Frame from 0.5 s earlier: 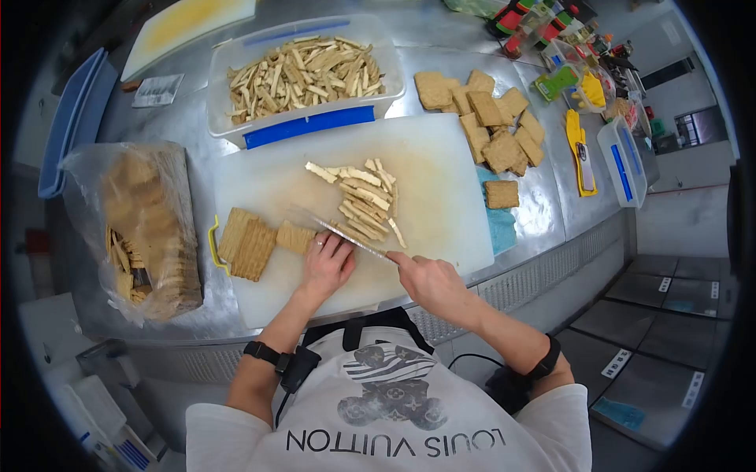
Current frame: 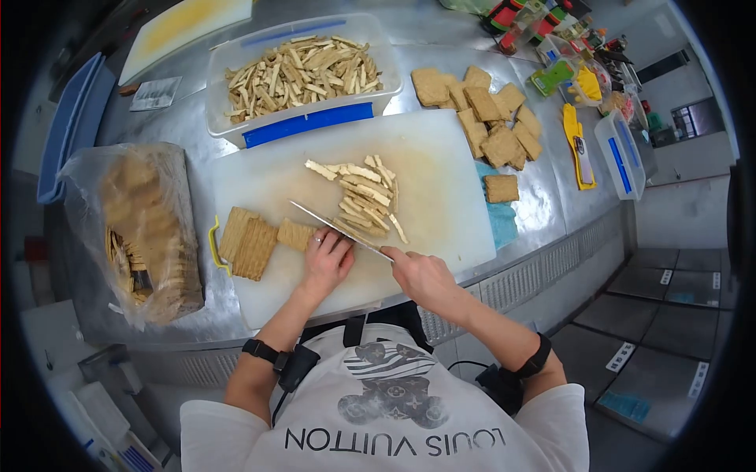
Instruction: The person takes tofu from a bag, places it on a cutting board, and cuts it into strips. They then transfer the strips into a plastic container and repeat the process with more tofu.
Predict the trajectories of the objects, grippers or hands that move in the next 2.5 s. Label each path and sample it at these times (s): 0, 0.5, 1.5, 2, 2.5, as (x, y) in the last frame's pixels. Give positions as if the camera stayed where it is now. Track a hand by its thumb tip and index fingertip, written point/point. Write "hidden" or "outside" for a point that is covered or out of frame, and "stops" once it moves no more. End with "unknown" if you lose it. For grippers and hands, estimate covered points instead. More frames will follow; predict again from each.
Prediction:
steel cleaver: (345, 232) (344, 234) (355, 230) (362, 223) (345, 253)
brown tofu piece: (295, 235) (295, 235) (295, 235) (339, 251) (329, 248)
left hand: (346, 251)/(350, 240) (342, 252)/(347, 243) (344, 252)/(347, 243) (343, 264)/(331, 243) (341, 263)/(341, 254)
right hand: (398, 270)/(388, 252) (403, 269)/(390, 252) (407, 266)/(401, 253) (415, 267)/(406, 251) (410, 282)/(396, 265)

